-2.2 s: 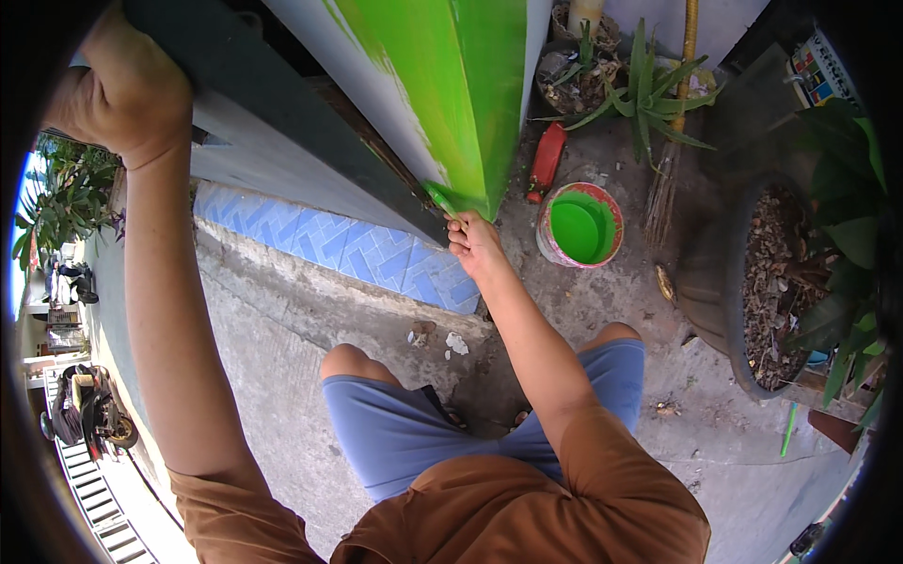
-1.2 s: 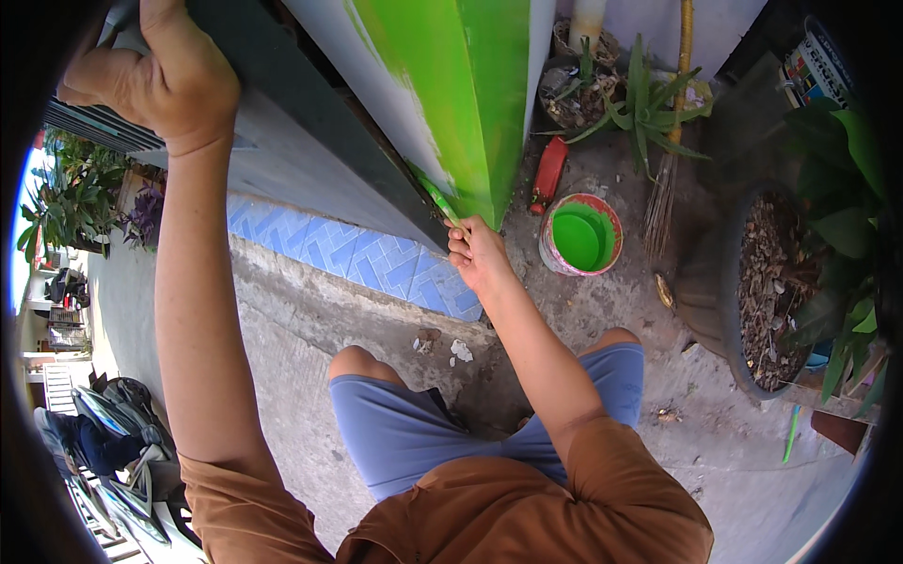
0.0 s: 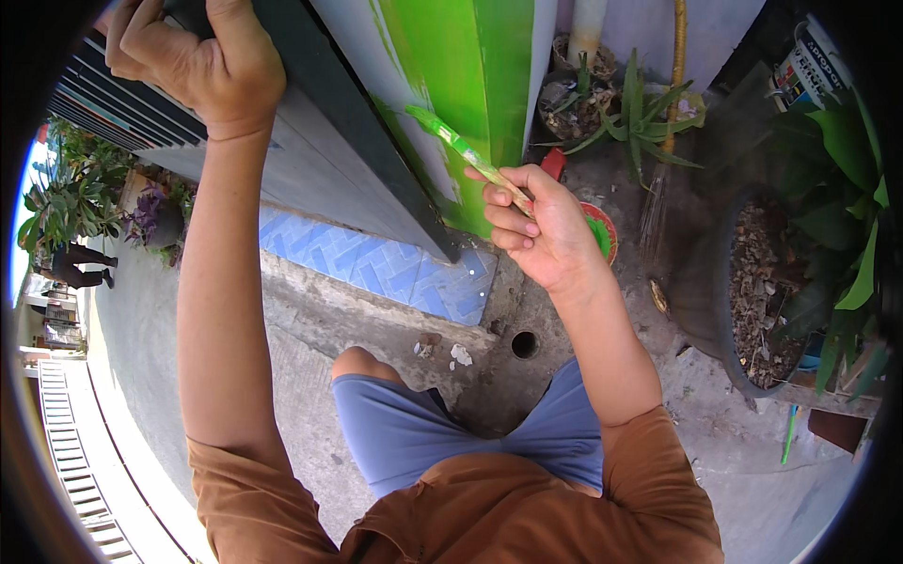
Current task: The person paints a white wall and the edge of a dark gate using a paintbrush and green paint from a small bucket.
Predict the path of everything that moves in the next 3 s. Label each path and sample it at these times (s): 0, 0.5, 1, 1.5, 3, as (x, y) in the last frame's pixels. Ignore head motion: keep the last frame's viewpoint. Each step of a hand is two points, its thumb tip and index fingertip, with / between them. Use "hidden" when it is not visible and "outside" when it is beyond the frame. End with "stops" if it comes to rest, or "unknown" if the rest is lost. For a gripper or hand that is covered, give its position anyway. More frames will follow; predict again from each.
green paintbrush: (468, 154) (466, 228) (430, 159) (458, 199) (467, 208)
right hand: (506, 172)/(470, 176) (482, 242)/(480, 227) (449, 182)/(453, 175) (472, 220)/(479, 209) (481, 230)/(480, 220)

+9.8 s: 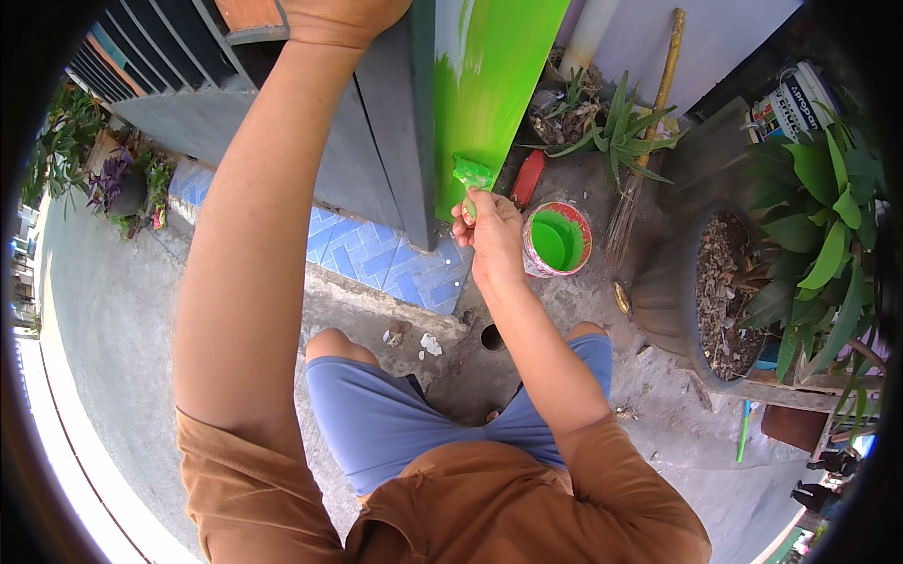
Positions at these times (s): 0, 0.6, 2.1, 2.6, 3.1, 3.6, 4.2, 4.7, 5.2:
green paintbrush: (471, 186) (597, 22) (474, 1) (465, 64) (468, 63) hidden outside hidden hidden
right hand: (472, 189)/(468, 212) (608, 55)/(585, 76) (507, 40)/(506, 34) (492, 98)/(488, 94) (495, 99)/(494, 90) unknown

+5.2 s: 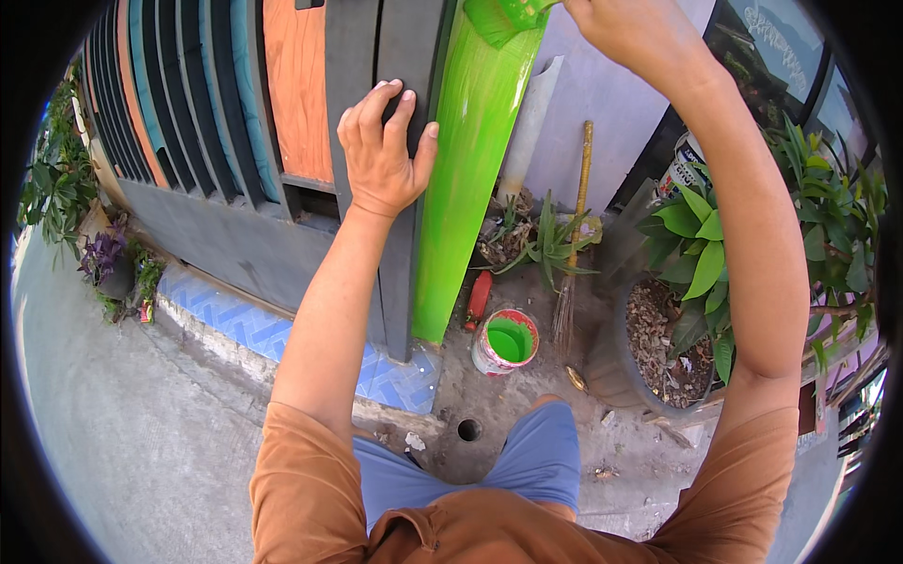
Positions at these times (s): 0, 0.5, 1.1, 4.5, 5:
green paintbrush: (525, 8) outside (497, 176) (529, 339) (529, 340)
right hand: outside (585, 16)/outside (512, 217)/(511, 191) (535, 336)/(536, 335) (539, 341)/(538, 340)

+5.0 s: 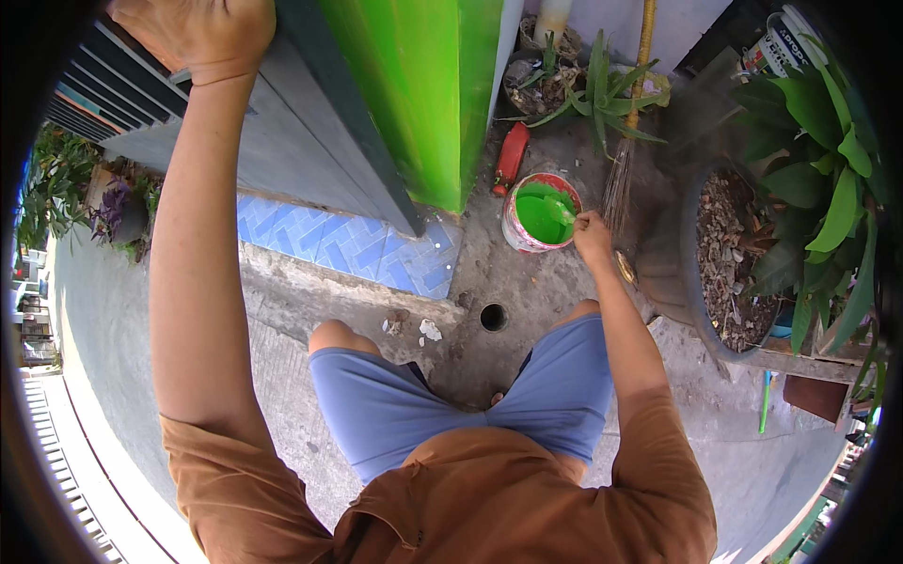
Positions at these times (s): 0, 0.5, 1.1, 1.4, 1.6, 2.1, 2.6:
green paintbrush: (569, 216) (568, 223) (591, 178) (615, 137) (614, 75) outside hidden
right hand: (581, 218)/(580, 216) (580, 223)/(579, 218) (612, 184)/(610, 179) (647, 135)/(638, 135) (660, 68)/(644, 73) unknown

